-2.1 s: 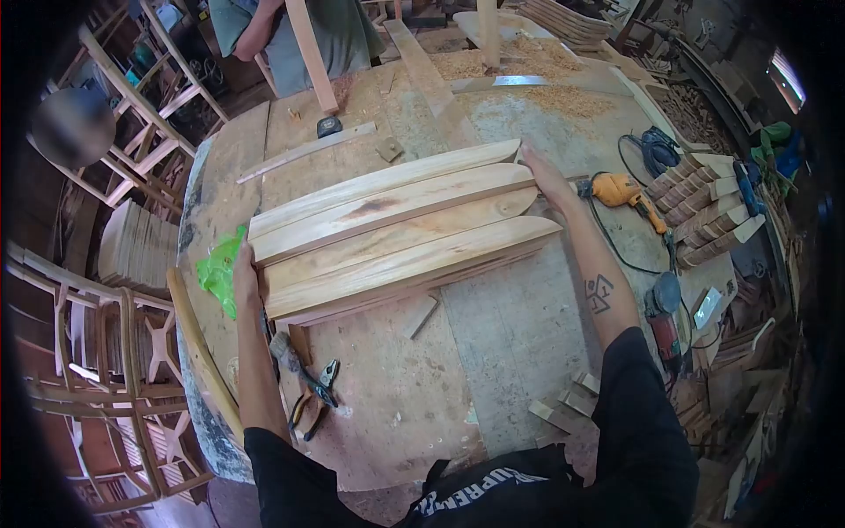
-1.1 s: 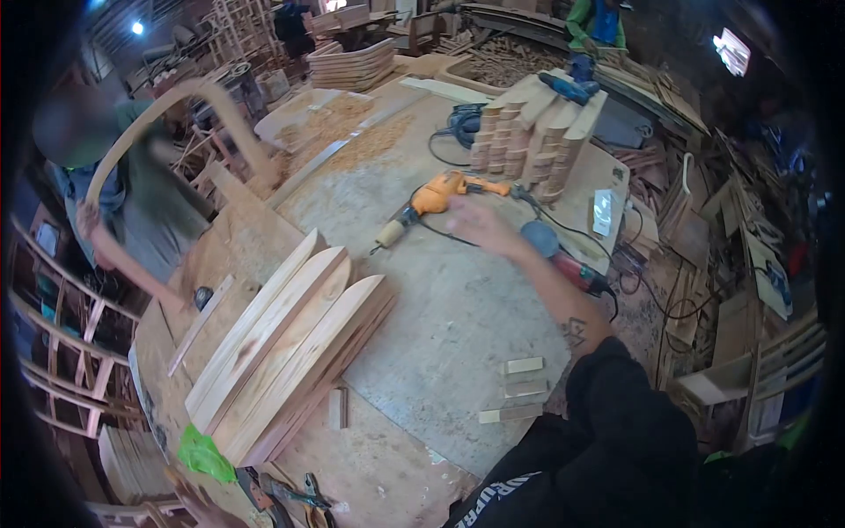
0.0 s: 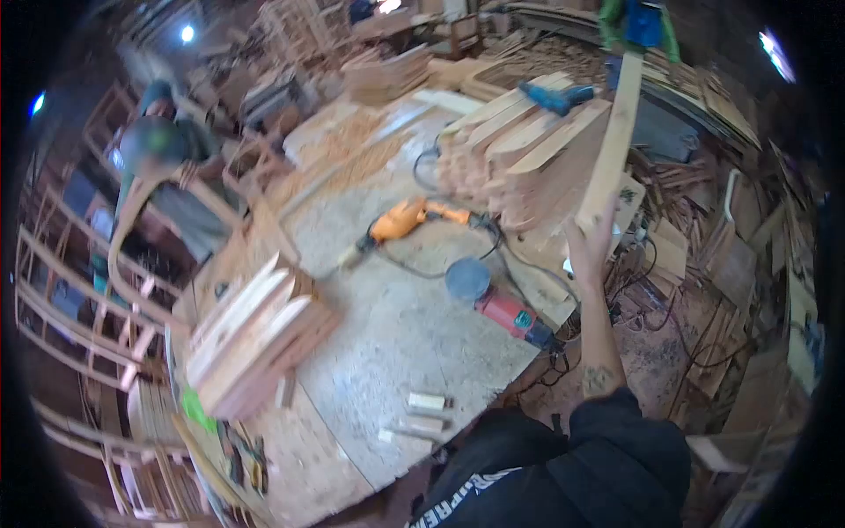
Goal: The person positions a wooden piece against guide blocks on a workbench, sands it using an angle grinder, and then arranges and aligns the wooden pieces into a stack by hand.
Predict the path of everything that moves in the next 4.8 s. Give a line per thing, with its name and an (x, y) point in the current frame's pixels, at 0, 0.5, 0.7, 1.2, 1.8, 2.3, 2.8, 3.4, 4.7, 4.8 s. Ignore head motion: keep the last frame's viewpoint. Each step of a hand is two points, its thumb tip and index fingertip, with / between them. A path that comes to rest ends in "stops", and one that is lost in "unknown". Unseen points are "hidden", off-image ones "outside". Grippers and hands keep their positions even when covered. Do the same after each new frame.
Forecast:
curved wooden slat: (614, 143) (362, 407) (382, 420) (387, 426) (373, 420) (364, 417) (366, 418) (369, 420) (354, 413) (355, 412)
left hand: (230, 525)/(218, 508) (286, 440)/(279, 425) (308, 425)/(305, 418) (335, 410)/(308, 403) (333, 403)/(320, 393) (323, 400)/(310, 390) (332, 386)/(316, 379) stops
right hand: (570, 221)/(612, 191) (472, 437)/(459, 406) (469, 446)/(456, 422) (465, 452)/(449, 433) (450, 446)/(432, 433) (444, 444)/(427, 430) (438, 447)/(420, 435) (422, 444)/(405, 420) (408, 453)/(397, 418) (389, 448)/(379, 413)

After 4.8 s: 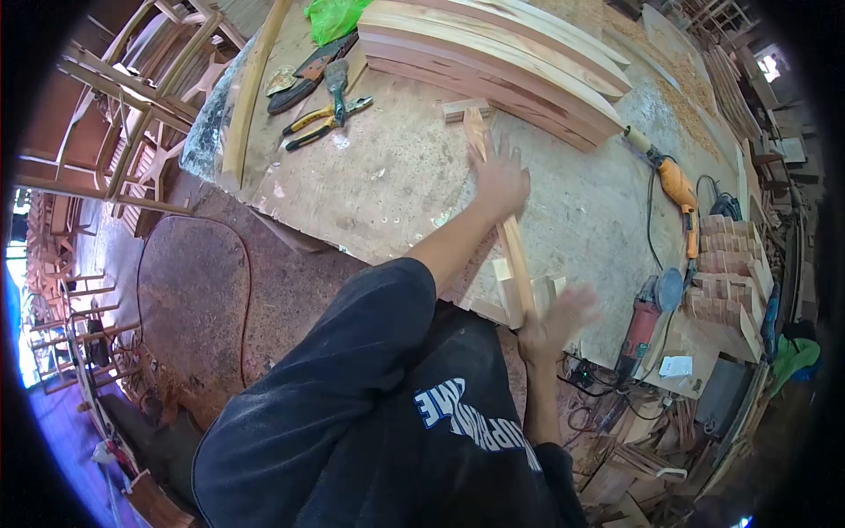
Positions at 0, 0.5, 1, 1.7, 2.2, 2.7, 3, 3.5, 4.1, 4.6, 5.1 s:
curved wooden slat: (506, 218) (514, 225) (509, 223) (497, 226) (481, 233) (505, 251) (511, 245) stops
red angle grinder: (644, 321) (644, 321) (644, 321) (644, 321) (644, 321) (644, 321) (646, 320) (644, 314) (575, 401) (541, 432) (501, 431)
left hand: (525, 172)/(514, 150) (527, 176)/(518, 149) (521, 170)/(516, 142) (514, 156)/(508, 139) (548, 233)/(540, 200) (567, 343)/(576, 317) (514, 387)/(536, 378) (495, 367)/(504, 354) (570, 442)/(584, 410) (528, 462)/(535, 451) (496, 459)/(498, 447)
right hand: (519, 302)/(561, 275) (577, 356)/(601, 352) (561, 318)/(593, 316) (527, 335)/(573, 317) (607, 423)/(624, 410) (626, 410)/(643, 398) (638, 361)/(662, 354) (624, 356)/(635, 347) (529, 409)/(559, 422) (461, 442)/(500, 441) (407, 435)/(467, 459)

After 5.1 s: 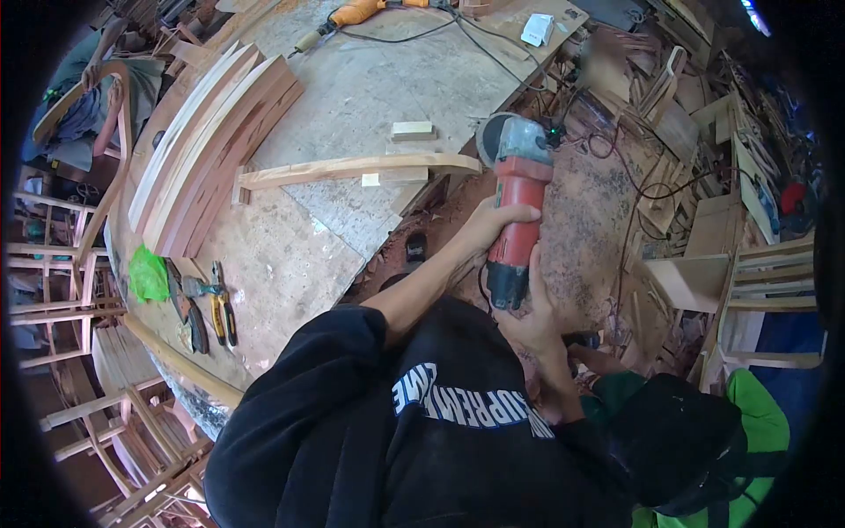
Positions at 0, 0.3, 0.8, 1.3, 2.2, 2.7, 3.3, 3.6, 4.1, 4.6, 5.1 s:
red angle grinder: (519, 205) (495, 197) (490, 203) (466, 199) (497, 195) (488, 195) (475, 202) (511, 212) (493, 201) (481, 194) (499, 199)
left hand: (533, 210)/(531, 209) (506, 199)/(510, 200) (494, 199)/(499, 201) (469, 195)/(484, 198) (504, 186)/(508, 196) (493, 186)/(499, 196) (484, 195)/(493, 202) (529, 209)/(520, 209) (511, 196)/(508, 202) (499, 186)/(502, 193) (515, 195)/(512, 204)
right hand: (493, 307)/(535, 246) (486, 294)/(519, 230) (472, 247)/(501, 219) (450, 241)/(488, 203) (480, 226)/(503, 207) (468, 230)/(494, 205) (465, 241)/(501, 211) (510, 243)/(512, 228) (496, 235)/(510, 213) (487, 231)/(507, 205) (500, 232)/(512, 214)

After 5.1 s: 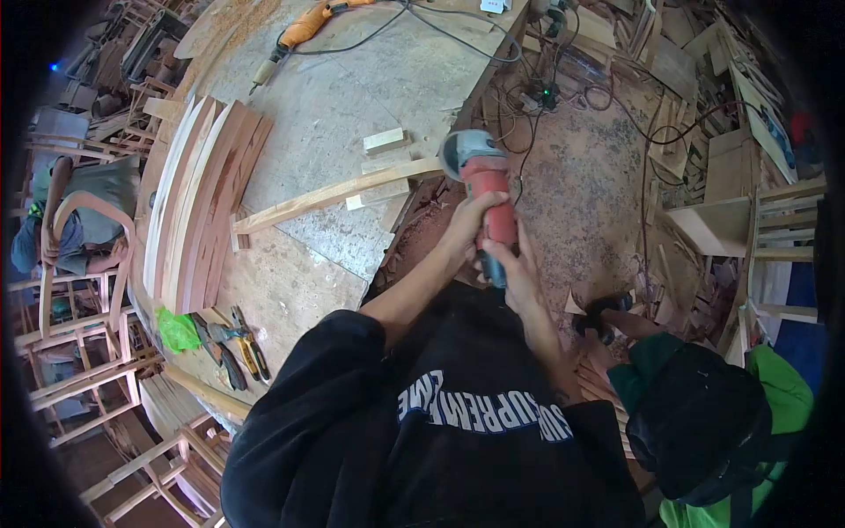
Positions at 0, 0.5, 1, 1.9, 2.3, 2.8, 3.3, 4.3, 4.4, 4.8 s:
red angle grinder: (487, 195) (486, 198) (471, 195) (497, 193) (501, 186) (511, 199) (513, 202) (472, 202) (478, 202) (513, 205)
left hand: (499, 195)/(501, 201) (496, 193)/(501, 200) (479, 193)/(486, 198) (511, 193)/(506, 192) (516, 187)/(509, 188) (525, 200)/(516, 201) (524, 203)/(514, 203) (487, 204)/(484, 202) (491, 206)/(488, 204) (528, 208)/(520, 209)
right hand: (487, 241)/(501, 214) (475, 241)/(496, 214) (461, 245)/(482, 216) (503, 239)/(510, 212) (519, 230)/(516, 202) (528, 239)/(515, 219) (522, 239)/(515, 216) (484, 253)/(503, 212) (488, 252)/(509, 211) (517, 250)/(518, 224)

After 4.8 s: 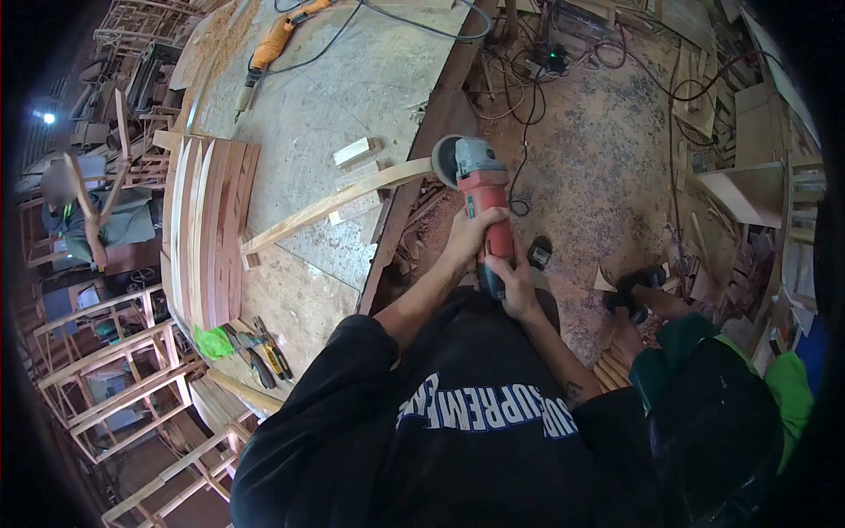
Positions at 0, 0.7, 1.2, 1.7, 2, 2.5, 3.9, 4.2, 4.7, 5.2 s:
red angle grinder: (486, 206) (369, 231) (423, 213) (497, 200) (461, 201) (396, 212) (469, 191) (502, 191) (450, 197) (436, 200)
left hand: (500, 209)/(495, 208) (364, 241)/(389, 222) (431, 219)/(444, 212) (511, 200)/(504, 197) (473, 208)/(477, 206) (396, 220)/(420, 207) (486, 193)/(482, 192) (517, 188)/(510, 190) (465, 200)/(471, 198) (446, 199)/(460, 196)
right hand: (490, 258)/(497, 225) (382, 295)/(407, 228) (432, 276)/(464, 220) (507, 245)/(508, 215) (471, 267)/(494, 216) (408, 276)/(436, 211) (485, 243)/(498, 201) (511, 232)/(509, 211) (459, 256)/(479, 210) (444, 257)/(474, 206)

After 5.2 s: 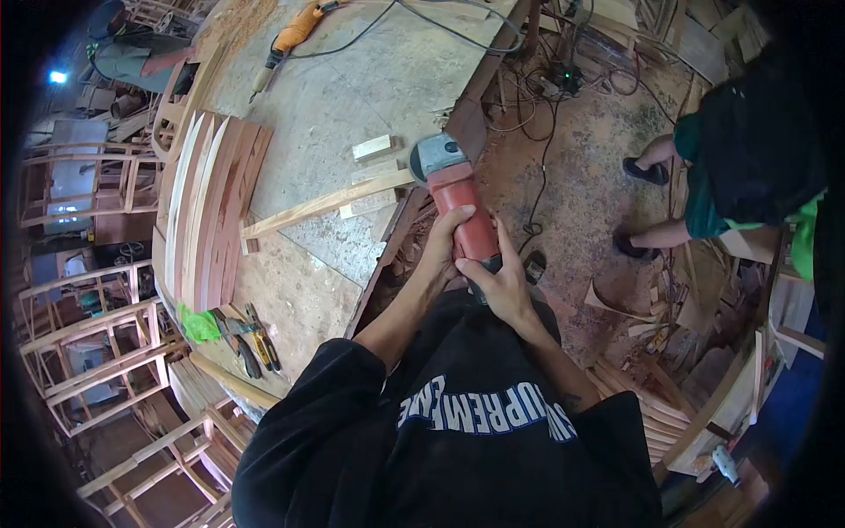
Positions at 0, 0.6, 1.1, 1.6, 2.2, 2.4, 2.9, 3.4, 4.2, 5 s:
red angle grinder: (458, 206) (504, 207) (434, 216) (513, 212) (470, 211) (445, 213) (455, 211) (429, 212) (456, 212) (429, 219)
left hand: (469, 206)/(479, 204) (519, 210)/(516, 209) (444, 218)/(458, 212) (529, 211)/(520, 209) (483, 212)/(485, 210) (453, 214)/(465, 213) (463, 211)/(479, 212) (435, 214)/(455, 215) (464, 215)/(477, 213) (434, 226)/(453, 217)
right hand: (463, 262)/(493, 216) (510, 258)/(522, 223) (441, 274)/(473, 219) (518, 253)/(517, 231) (470, 264)/(498, 224) (436, 270)/(471, 221) (437, 269)/(471, 225) (420, 269)/(452, 224) (447, 271)/(482, 226) (424, 282)/(465, 227)

